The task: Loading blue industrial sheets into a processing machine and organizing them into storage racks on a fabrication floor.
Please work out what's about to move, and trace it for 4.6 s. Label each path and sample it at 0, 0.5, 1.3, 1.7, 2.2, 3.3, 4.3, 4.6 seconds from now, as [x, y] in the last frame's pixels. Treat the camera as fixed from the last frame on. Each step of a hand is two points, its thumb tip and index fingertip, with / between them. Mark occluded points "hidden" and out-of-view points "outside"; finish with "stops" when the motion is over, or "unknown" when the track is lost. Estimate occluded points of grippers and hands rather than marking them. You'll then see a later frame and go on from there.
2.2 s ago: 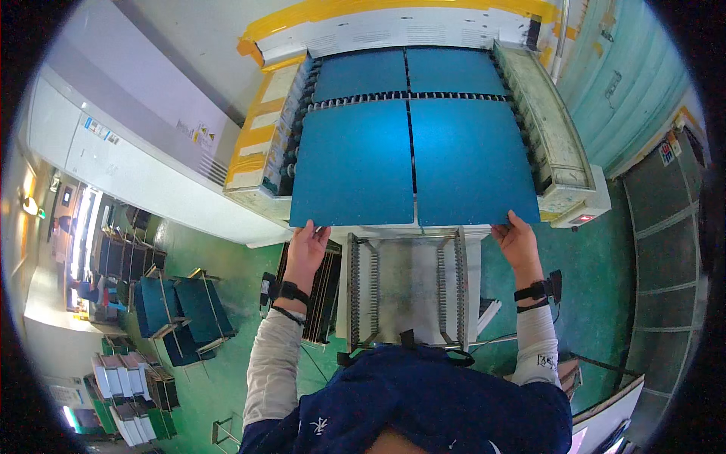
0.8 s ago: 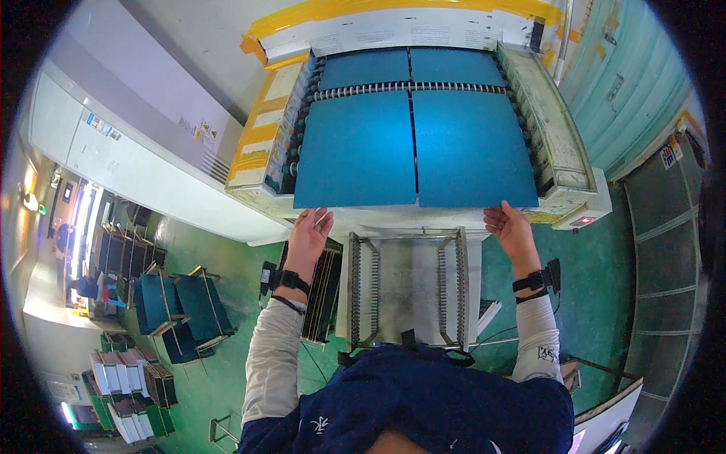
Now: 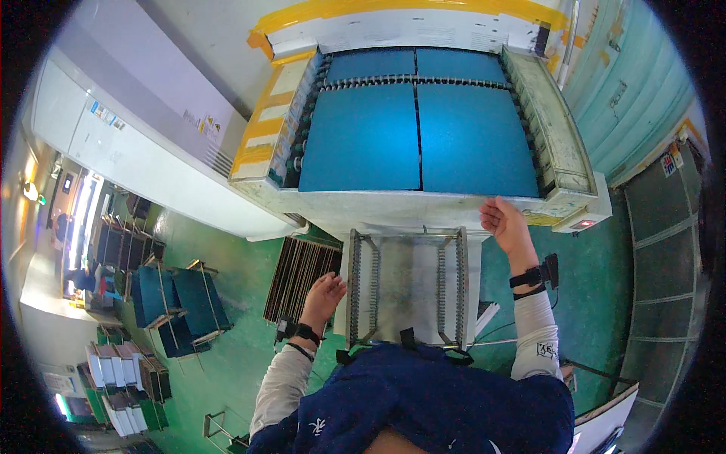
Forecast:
empty slotted metal rack: [407, 288] [407, 288] [405, 293] [407, 293] [408, 292] [396, 315] [407, 298] [412, 294]
left hand: [328, 278]/[333, 274] [337, 319]/[339, 317] [352, 323]/[345, 313] [363, 312]/[355, 300] [361, 314]/[357, 300] [359, 353]/[348, 339] [370, 331]/[352, 321] [374, 318]/[359, 312]
right hand: [501, 199]/[490, 203] [444, 307]/[442, 316] [425, 352]/[423, 365] [424, 353]/[420, 362] [431, 348]/[427, 360] [407, 254]/[405, 254] [466, 296]/[468, 291] [457, 307]/[457, 303]

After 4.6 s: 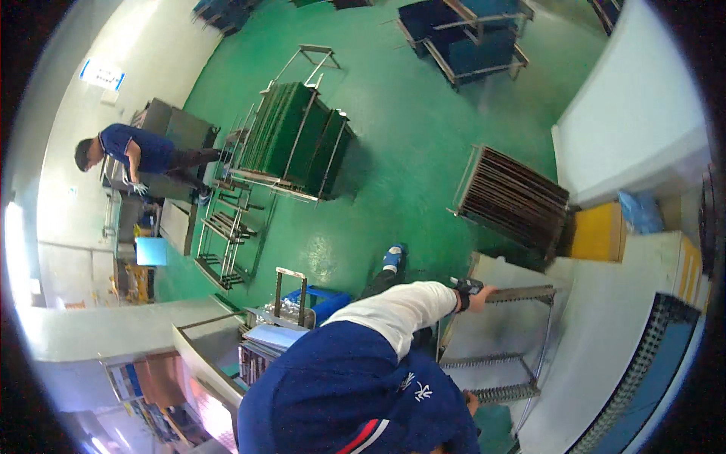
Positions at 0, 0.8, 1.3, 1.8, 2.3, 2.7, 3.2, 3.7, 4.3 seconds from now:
empty slotted metal rack: [497, 346] [390, 169] [252, 134] [178, 183] [168, 225] [162, 234] [172, 248] [189, 249] [186, 241]
left hand: [486, 304]/[494, 287] [330, 196]/[331, 170] [235, 199]/[223, 189] [188, 236]/[181, 239] [184, 268]/[183, 269] [178, 271]/[177, 271] [188, 277]/[188, 277] [200, 275]/[201, 275] [205, 267]/[206, 268]
right hand: [470, 390]/[472, 387] [471, 222]/[472, 221] [316, 103]/[320, 99] [205, 128]/[206, 125] [184, 180]/[185, 175] [180, 196]/[182, 193] [189, 226]/[192, 222] [202, 232]/[207, 227] [206, 240]/[210, 239]

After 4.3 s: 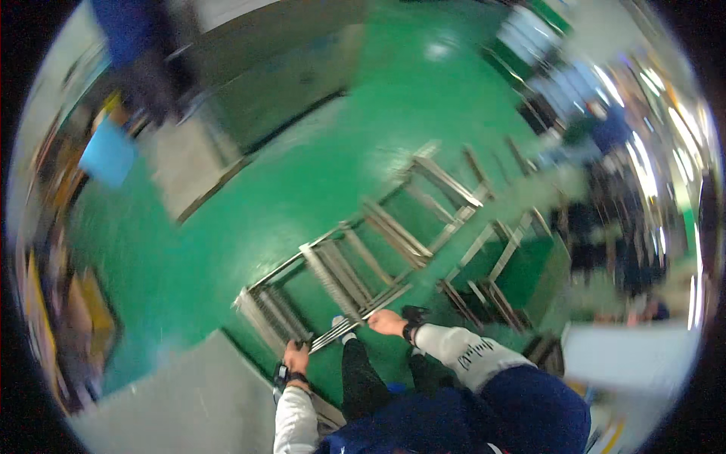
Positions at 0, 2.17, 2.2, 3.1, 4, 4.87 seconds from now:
empty slotted metal rack: [309, 301] [349, 310] stops
left hand: [307, 344]/[296, 338] [479, 350]/[475, 349] [480, 353]/[477, 352] [513, 352]/[508, 350] [533, 361]/[527, 359] [539, 353]/[535, 351]
right hand: [371, 327]/[372, 324] [514, 408]/[512, 407] [514, 411]/[511, 410] [542, 400]/[539, 399] [568, 376]/[566, 377] [575, 369]/[573, 369]

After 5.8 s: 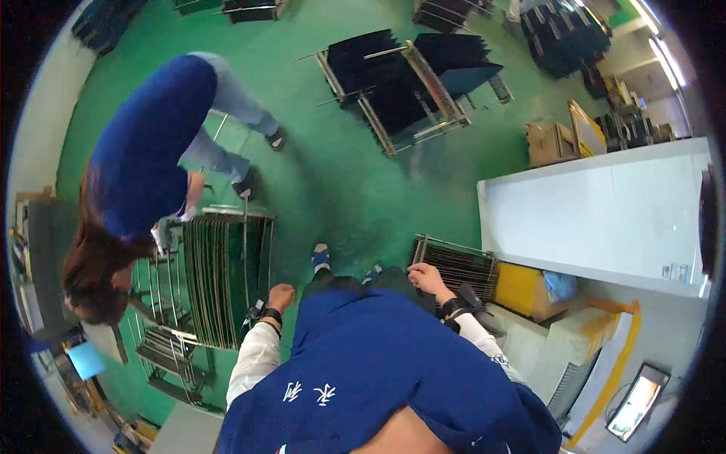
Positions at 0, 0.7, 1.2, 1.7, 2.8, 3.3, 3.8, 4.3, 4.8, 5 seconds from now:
metal rack of blue sheets: [445, 75] [445, 75] [445, 75] [452, 78] [461, 132] [494, 219] [489, 260] [457, 298] [461, 339] [472, 356]
left hand: [293, 291]/[294, 291] [359, 202]/[358, 201] [403, 113]/[401, 117] [426, 78]/[421, 83] [426, 94]/[424, 92] [473, 161]/[475, 162] [469, 202]/[469, 201] [415, 255]/[419, 250] [447, 296]/[449, 297] [470, 317]/[470, 315]
right hand: [413, 274]/[411, 271] [487, 233]/[483, 234] [503, 145]/[501, 149] [505, 85]/[508, 92] [509, 176]/[505, 182] [520, 280]/[513, 288] [506, 327]/[495, 334] [488, 356]/[475, 365] [471, 397]/[461, 401] [466, 413]/[456, 417]

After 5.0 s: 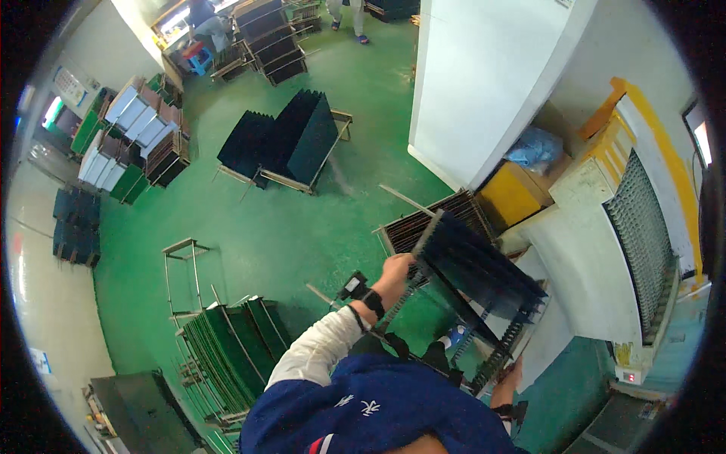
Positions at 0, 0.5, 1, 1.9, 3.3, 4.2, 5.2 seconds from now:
metal rack of blue sheets: [467, 295] [546, 323] stops
blue sheet: hidden hidden hidden hidden [599, 325] [642, 278] [653, 240]
blue sheet: hidden hidden hidden hidden [602, 324] [640, 279] [662, 278]
left hand: [412, 260]/[415, 258] [517, 293]/[517, 292] [535, 285]/[535, 284] [425, 307]/[424, 301] [550, 308]/[542, 312] [602, 271]/[603, 272] [620, 258]/[626, 239]
right hand: [524, 358]/[514, 370] [567, 380]/[558, 388] [560, 379]/[552, 385] [557, 339]/[566, 326] [617, 331]/[620, 330] [646, 307]/[650, 293] [641, 297]/[650, 294]

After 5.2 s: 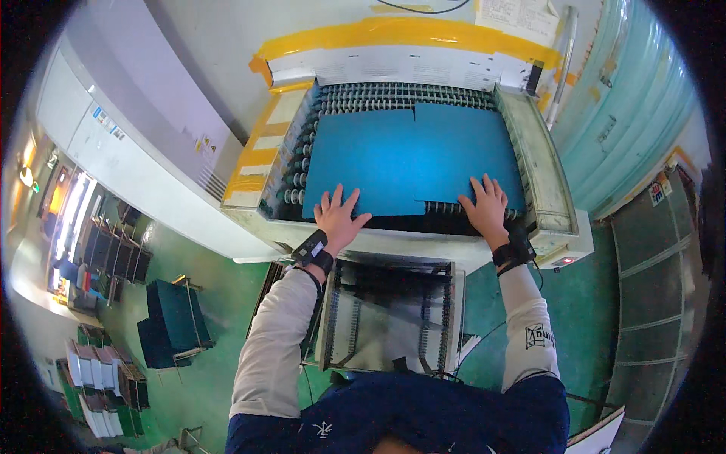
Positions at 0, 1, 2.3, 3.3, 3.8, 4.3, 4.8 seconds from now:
blue sheet: [365, 162] [366, 130] [350, 119] stops
blue sheet: [463, 153] [432, 147] [445, 117] stops
blue sheet: hidden hidden hidden [370, 237] [356, 239] [344, 225] [343, 204]
blue sheet: hidden hidden [382, 301] [374, 236] [361, 238] [443, 221] [463, 207]
left hand: [367, 216]/[356, 191] [345, 164]/[341, 145] [326, 361]/[323, 355] [329, 330]/[335, 323] [310, 298]/[318, 287] [312, 279]/[318, 278] [298, 258]/[300, 259]
right hand: [463, 199]/[476, 179] [454, 159]/[464, 148] [411, 315]/[414, 314] [435, 244]/[431, 240] [438, 227]/[428, 232] [497, 291]/[491, 288] [508, 273]/[503, 276]

